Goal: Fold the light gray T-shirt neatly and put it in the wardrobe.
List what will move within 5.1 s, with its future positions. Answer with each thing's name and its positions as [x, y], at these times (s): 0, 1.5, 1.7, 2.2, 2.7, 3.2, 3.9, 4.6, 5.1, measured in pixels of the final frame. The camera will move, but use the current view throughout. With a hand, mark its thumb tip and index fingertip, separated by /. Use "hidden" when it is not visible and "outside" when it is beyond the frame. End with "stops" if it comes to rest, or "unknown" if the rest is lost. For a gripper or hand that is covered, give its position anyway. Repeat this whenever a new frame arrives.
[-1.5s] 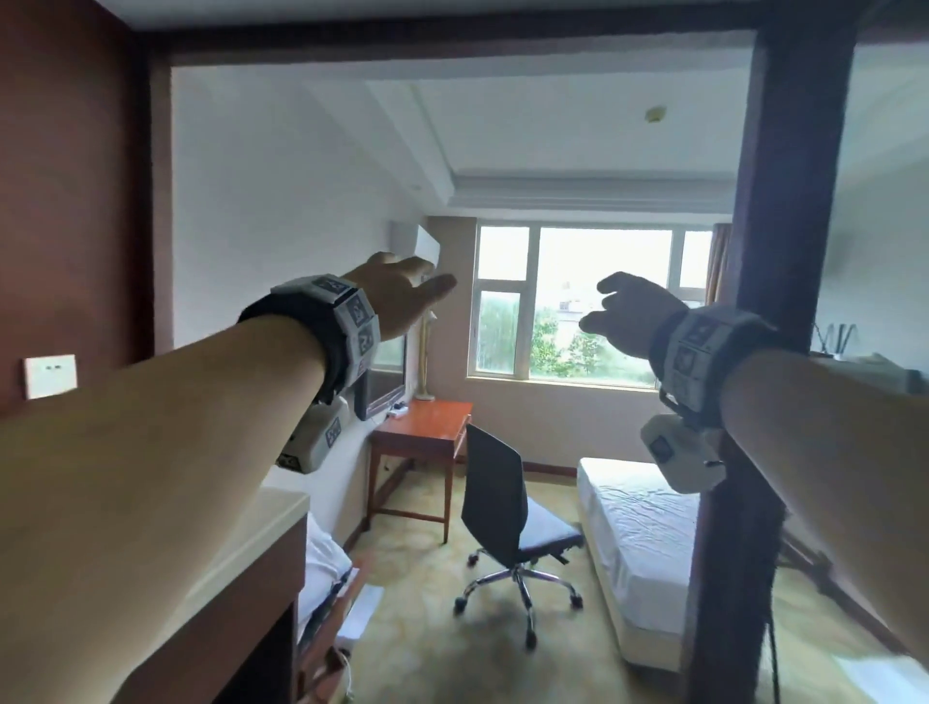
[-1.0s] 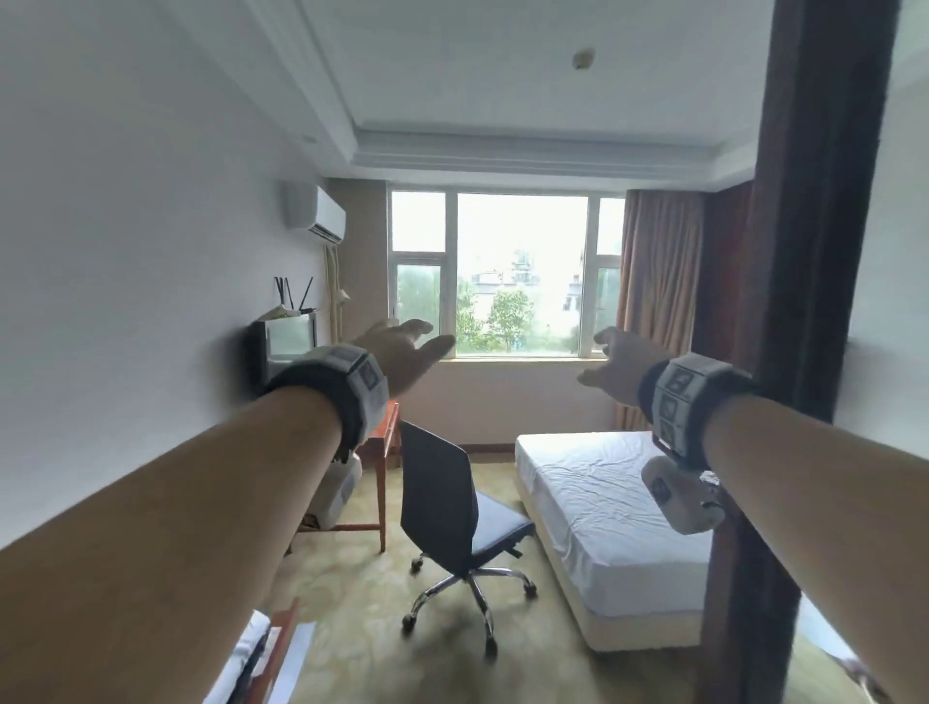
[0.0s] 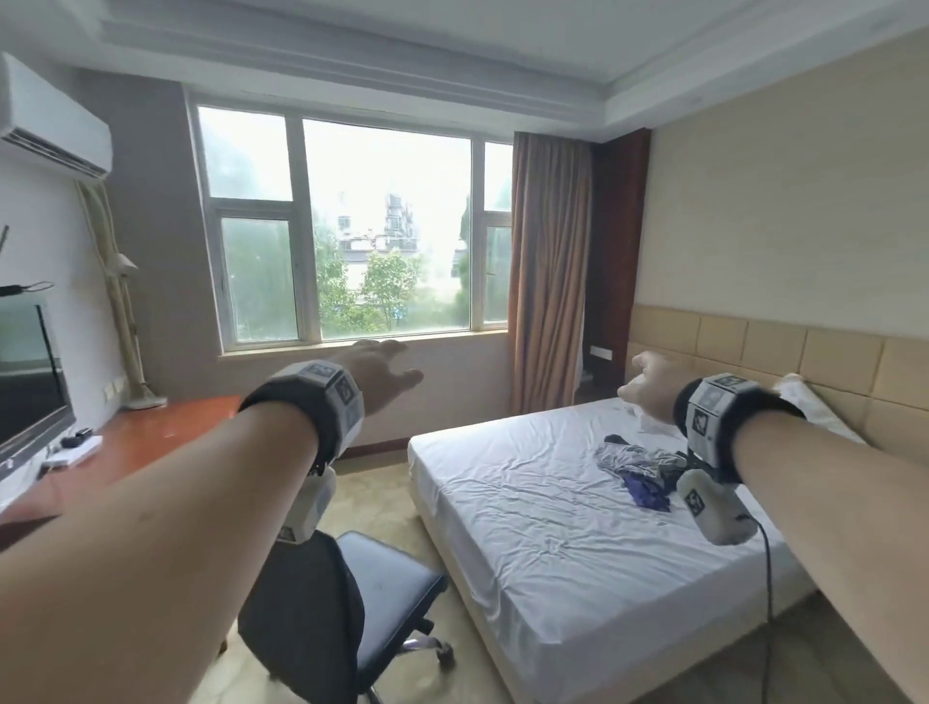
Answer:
light gray T-shirt: [633, 460] [633, 460] [633, 460] [633, 460] [633, 460] [633, 460] [630, 472] [629, 470] [615, 450]
left hand: [425, 368]/[407, 341] [559, 351]/[560, 345] [563, 351]/[565, 347] [572, 370]/[575, 368] [594, 405]/[596, 405] [618, 456]/[621, 459] [629, 485]/[623, 485] [629, 481]/[622, 483] [604, 430]/[604, 429]
right hand: [623, 392]/[637, 363] [616, 386]/[632, 382] [620, 386]/[637, 384] [614, 403]/[625, 405] [630, 438]/[637, 441] [651, 477]/[650, 484] [640, 500]/[648, 508] [642, 500]/[653, 513] [625, 455]/[634, 454]

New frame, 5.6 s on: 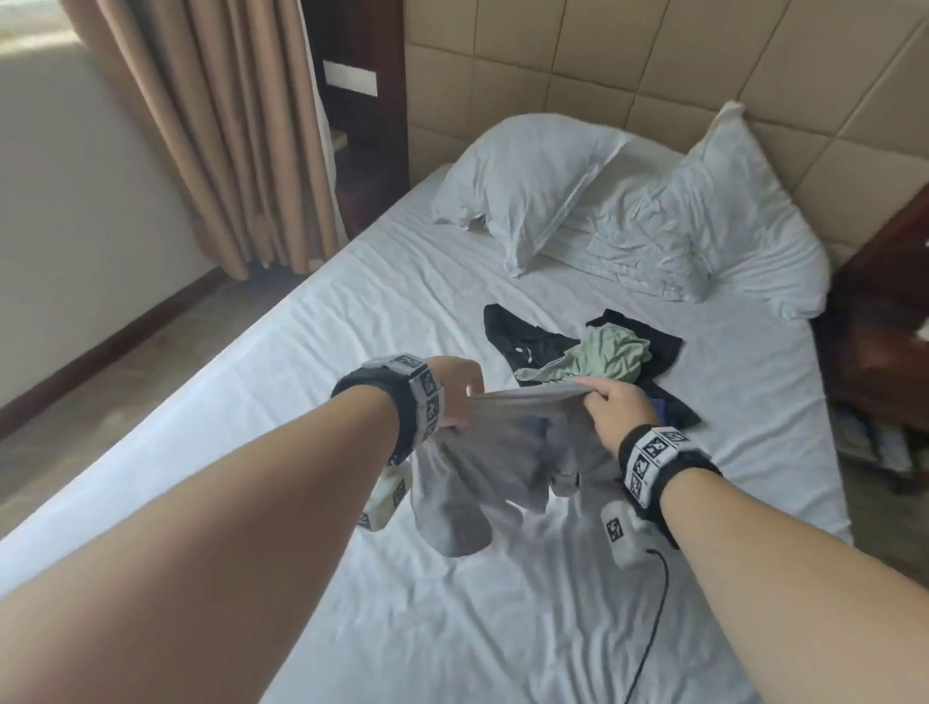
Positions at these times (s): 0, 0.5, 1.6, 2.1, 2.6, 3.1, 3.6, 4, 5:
light gray T-shirt: [505, 450] [429, 464] [557, 692] outside outside [416, 662] [434, 684] outside [639, 407]
left hand: [456, 419]/[470, 394] [399, 399]/[391, 390] outside/[572, 670] outside outside outside/[359, 677] outside outside [384, 203]/[354, 207]
right hand: [591, 392]/[569, 380] [648, 369]/[659, 352] outside/[603, 658] outside outside outside outside outside outside

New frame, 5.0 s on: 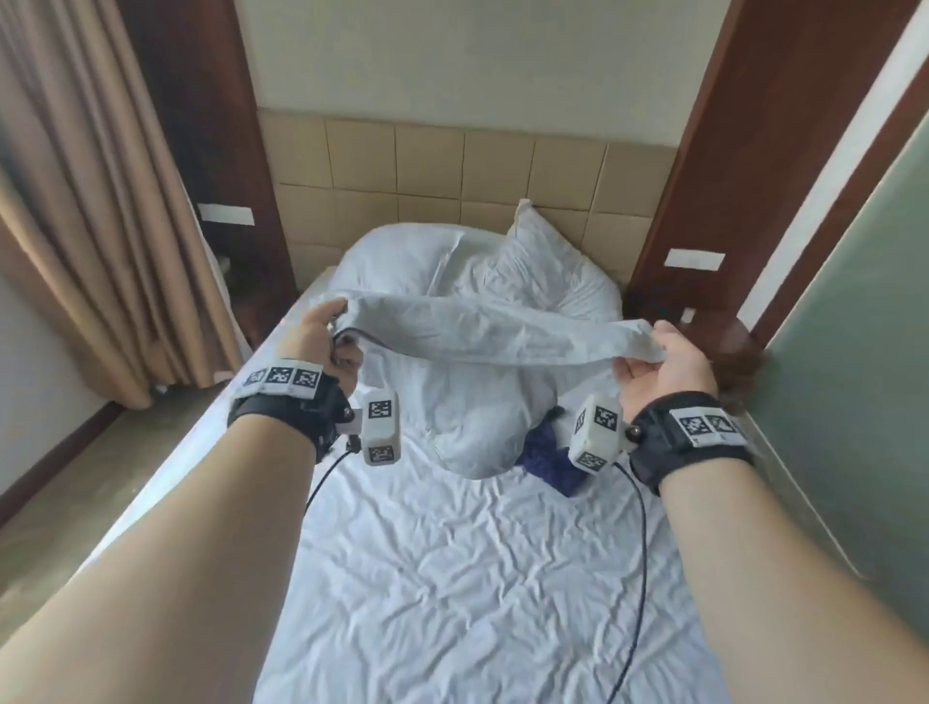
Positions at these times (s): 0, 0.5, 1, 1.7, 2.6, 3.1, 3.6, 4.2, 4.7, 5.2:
light gray T-shirt: [476, 377] [452, 584] [477, 413] [477, 521] [461, 554] [455, 620] [455, 646] [461, 678] [461, 678] [469, 678]
left hand: [351, 318]/[342, 322] [327, 660]/[321, 665] [361, 308]/[357, 314] [355, 599]/[354, 603] outside unknown
right hand: [645, 345]/[653, 329] [594, 663]/[591, 671] [663, 333]/[661, 332] [595, 612]/[596, 597] outside outside outside outside [601, 634]/[600, 638] [574, 574]/[579, 576]

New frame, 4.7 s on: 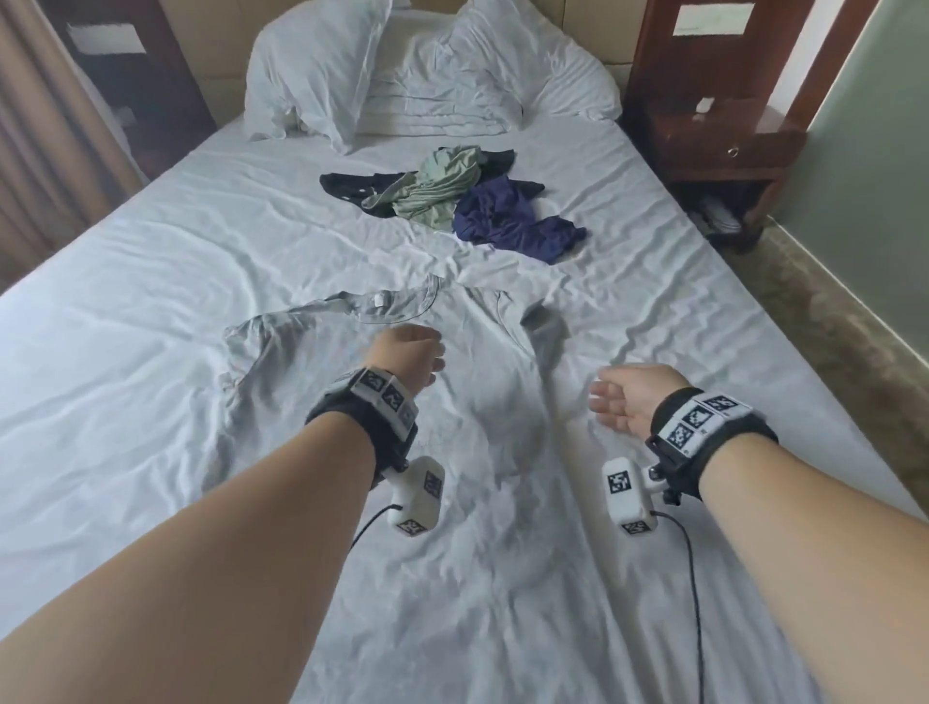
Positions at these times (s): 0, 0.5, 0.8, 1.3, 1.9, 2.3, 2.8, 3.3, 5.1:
light gray T-shirt: [424, 472] [428, 478] [446, 489] [449, 478] [433, 475] [445, 498] [403, 465] [350, 472] [354, 491]
left hand: [440, 350]/[446, 343] [498, 316]/[500, 310] [501, 316]/[503, 312] [547, 340]/[514, 311] [475, 264]/[487, 294] [457, 336]/[456, 340] [318, 317]/[331, 332] [256, 349]/[254, 358] [181, 371]/[181, 371]
right hand: [594, 373]/[592, 378] [555, 319]/[563, 325] [558, 322]/[569, 335] [571, 330]/[570, 334] [491, 302]/[488, 307] [507, 369]/[494, 347] [497, 349]/[485, 344] [297, 354]/[293, 353] [207, 424]/[256, 351]

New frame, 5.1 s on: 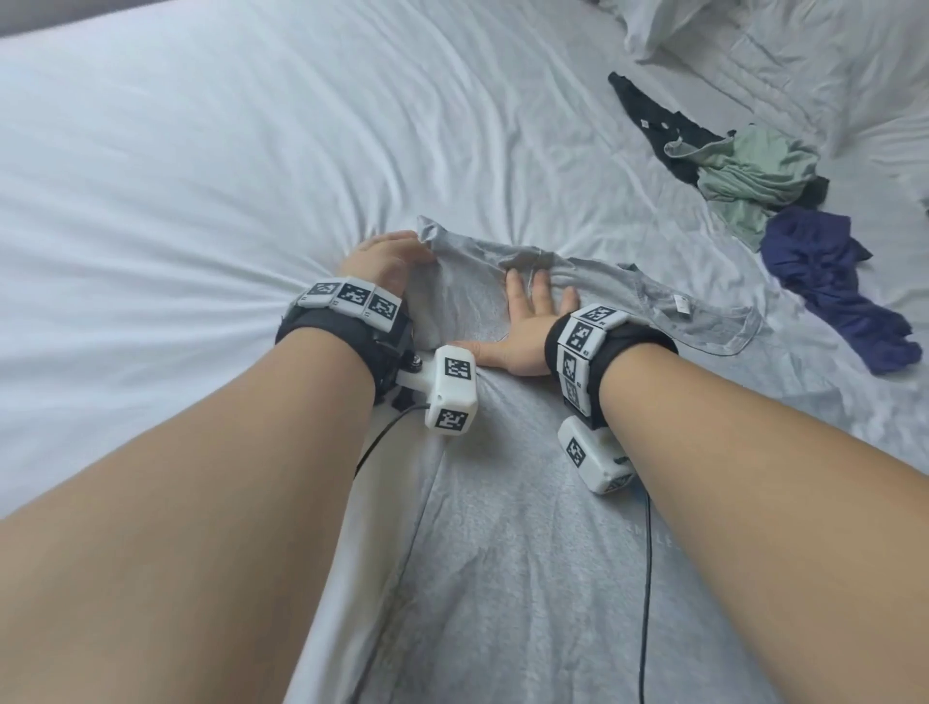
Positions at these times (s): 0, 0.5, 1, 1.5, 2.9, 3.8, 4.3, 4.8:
light gray T-shirt: [559, 530] [562, 522] [609, 545] [593, 544] [603, 538] outside outside outside
left hand: [438, 254]/[422, 246] [434, 259]/[427, 257] [541, 260]/[514, 288] [474, 358]/[472, 348] [486, 351]/[475, 345] [541, 477]/[479, 507] outside outside/[277, 674]
right hand: [445, 348]/[514, 273] [447, 347]/[518, 268] [642, 293]/[622, 295] [513, 401]/[561, 291] [484, 398]/[491, 261] outside outside outside

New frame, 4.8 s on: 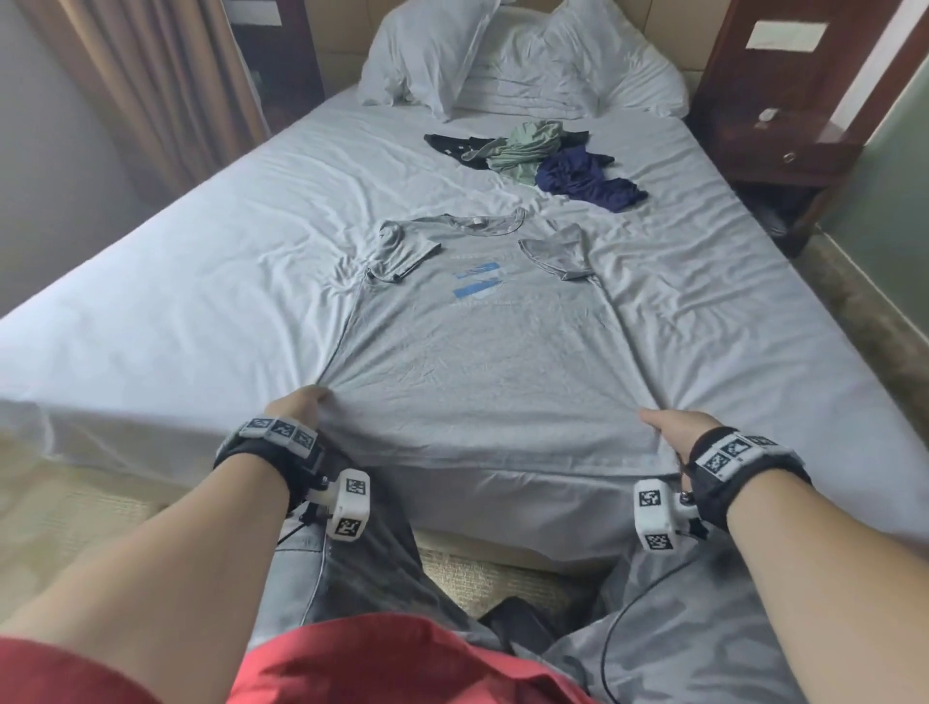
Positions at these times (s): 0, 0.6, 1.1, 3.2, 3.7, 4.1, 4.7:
light gray T-shirt: [486, 345] [485, 350] [487, 351] [474, 334] [479, 313] [481, 307] [480, 288]
left hand: [324, 393]/[315, 398] [341, 424]/[329, 430] [341, 423]/[321, 438] [332, 274]/[333, 292] [346, 231]/[348, 245] [360, 212]/[366, 228] [384, 245]/[389, 253]
right hand: [636, 409]/[663, 432] [626, 424]/[643, 431] [624, 426]/[638, 442] [615, 273]/[614, 279] [593, 229]/[580, 233] [586, 219]/[572, 222] [569, 253]/[563, 255]

